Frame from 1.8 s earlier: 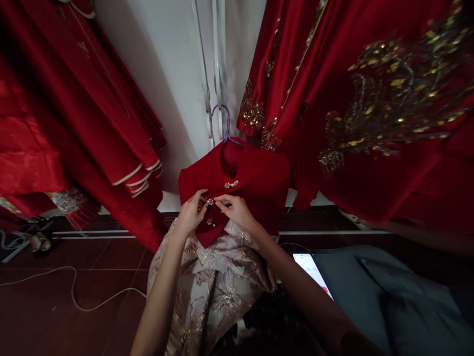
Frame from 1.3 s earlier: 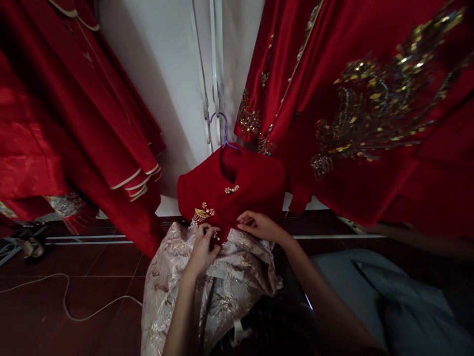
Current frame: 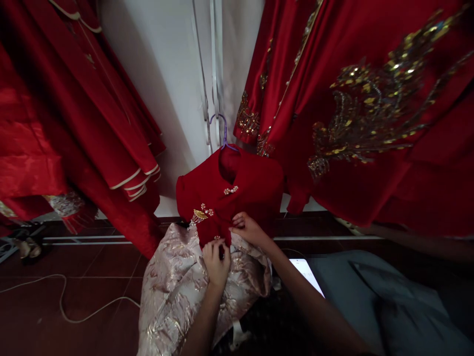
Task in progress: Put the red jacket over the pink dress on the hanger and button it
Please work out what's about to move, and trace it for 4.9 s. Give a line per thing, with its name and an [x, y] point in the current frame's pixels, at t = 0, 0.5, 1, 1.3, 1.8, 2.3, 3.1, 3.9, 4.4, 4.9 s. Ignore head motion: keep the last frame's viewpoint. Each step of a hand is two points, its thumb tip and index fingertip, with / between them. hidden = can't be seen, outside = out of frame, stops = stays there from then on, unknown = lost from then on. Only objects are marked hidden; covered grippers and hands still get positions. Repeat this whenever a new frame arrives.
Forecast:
left hand: [224, 245]/[225, 240] [222, 241]/[221, 235] [217, 240]/[216, 238] [208, 234]/[211, 234] [214, 237]/[213, 232] [217, 238]/[216, 233] [220, 239]/[217, 234] [208, 220]/[207, 219] [206, 209]/[209, 210] [208, 209]/[211, 209]
right hand: [231, 228]/[234, 222] [232, 234]/[233, 230] [234, 227]/[233, 229] [216, 229]/[217, 229] [215, 228]/[215, 228] [217, 229]/[216, 228] [229, 222]/[228, 223] [230, 234]/[230, 232] [231, 240]/[230, 238] [232, 239]/[233, 237]

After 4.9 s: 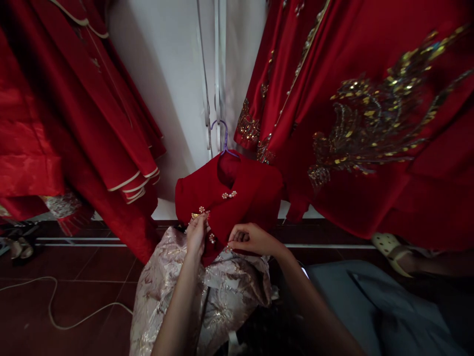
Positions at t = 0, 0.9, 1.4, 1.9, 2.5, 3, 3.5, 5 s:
red jacket with flower buttons: [229, 200] [235, 202] [235, 205] [232, 206] [223, 181] [228, 185] hidden [192, 232]
pink brocade dress: [203, 289] [203, 289] [203, 289] [203, 289] [203, 289] [203, 289] [213, 274] [218, 271]
left hand: [207, 214]/[210, 215] [235, 198]/[231, 195] [235, 199]/[231, 197] [234, 196]/[232, 196] [180, 184]/[179, 172] [179, 183]/[181, 185] unknown
right hand: [231, 247]/[231, 245] [246, 263]/[243, 259] [247, 255]/[243, 251] [248, 187]/[246, 182] [243, 176]/[254, 178] [255, 172]/[263, 177] [276, 177]/[278, 186] [277, 182]/[273, 183]

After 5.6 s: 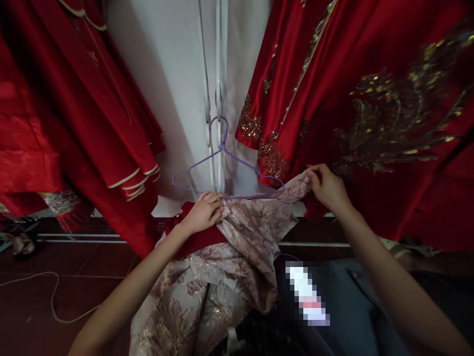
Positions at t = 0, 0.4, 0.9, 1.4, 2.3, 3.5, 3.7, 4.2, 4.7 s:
red jacket with flower buttons: [196, 237] [196, 237] [196, 237] [196, 237] [196, 237] [187, 235] [185, 236] [195, 223] [201, 210]
pink brocade dress: [215, 271] [215, 274] [214, 270] [212, 271] [211, 270] [214, 273] [215, 275] [217, 284] [210, 281]
left hand: [223, 210]/[224, 214] [233, 213]/[235, 218] [187, 197]/[189, 196] [165, 194]/[169, 195] [174, 196]/[177, 195] [189, 219]/[191, 213] [184, 208]/[185, 208] [207, 163]/[206, 167] [206, 173]/[205, 176]
right hand: [308, 173]/[306, 172] [283, 169]/[279, 170] [274, 165]/[275, 164] [274, 164]/[275, 166] [272, 166]/[272, 167] [271, 168]/[273, 169] [271, 168]/[274, 169] [266, 178]/[271, 182] [245, 184]/[257, 189]

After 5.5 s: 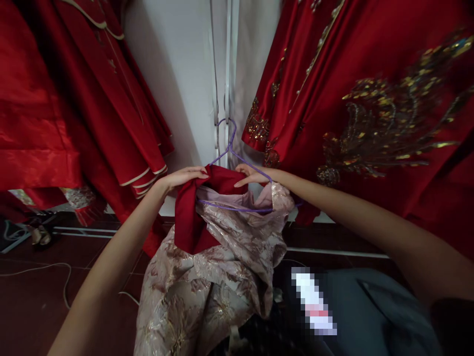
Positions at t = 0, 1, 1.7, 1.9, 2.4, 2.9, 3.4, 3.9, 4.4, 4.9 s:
red jacket with flower buttons: [204, 198] [242, 185] [240, 192] [240, 187] [236, 191] [234, 193] [234, 194] [234, 192] [235, 189] [227, 192]
left hand: [207, 176]/[206, 179] [209, 180]/[206, 183] [211, 188]/[209, 183] [208, 190]/[208, 185] [229, 204]/[230, 195] [230, 210]/[221, 205] [230, 209]/[230, 208] [237, 210]/[237, 207] [237, 211]/[239, 206] [237, 212]/[240, 212]
right hand: [237, 185]/[236, 177] [318, 180]/[312, 172] [224, 202]/[227, 205] [232, 201]/[232, 200] [238, 205]/[240, 203] [238, 207]/[235, 202] [237, 208]/[231, 201] [242, 206]/[234, 196] stops

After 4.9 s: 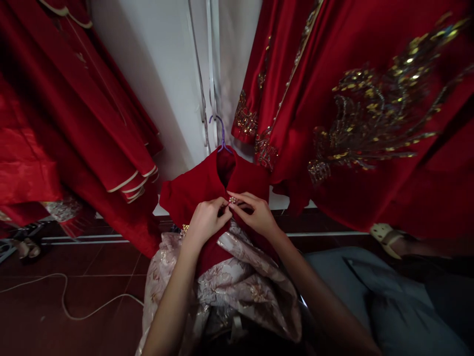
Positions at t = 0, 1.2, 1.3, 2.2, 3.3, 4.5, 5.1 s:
left hand: [230, 211]/[232, 210] [223, 238]/[229, 213] [216, 239]/[218, 219] [199, 224]/[197, 215] [196, 220]/[195, 214] [200, 217]/[202, 215] [200, 216]/[202, 213]
right hand: [234, 208]/[228, 193] [251, 221]/[253, 214] [251, 223]/[255, 218] [242, 230]/[249, 229] [203, 221]/[212, 212] [205, 214]/[205, 212] [203, 211]/[204, 210]

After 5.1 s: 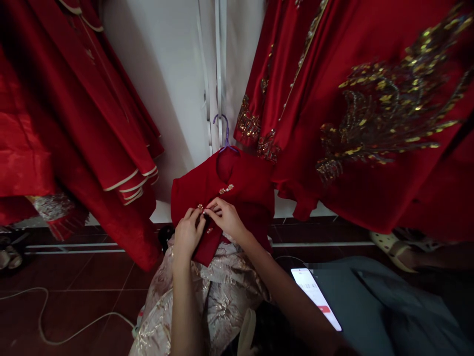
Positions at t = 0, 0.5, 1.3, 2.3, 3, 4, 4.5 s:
left hand: [203, 218]/[205, 214] [204, 219]/[205, 221] [214, 239]/[218, 237] [212, 241]/[215, 237] [214, 237]/[213, 237] [216, 243]/[210, 234] [218, 241]/[213, 236]
right hand: [207, 211]/[207, 211] [216, 212]/[218, 209] [241, 236]/[246, 230] [218, 230]/[224, 229] [216, 232]/[223, 232] [231, 223]/[231, 220] [235, 222]/[234, 222]

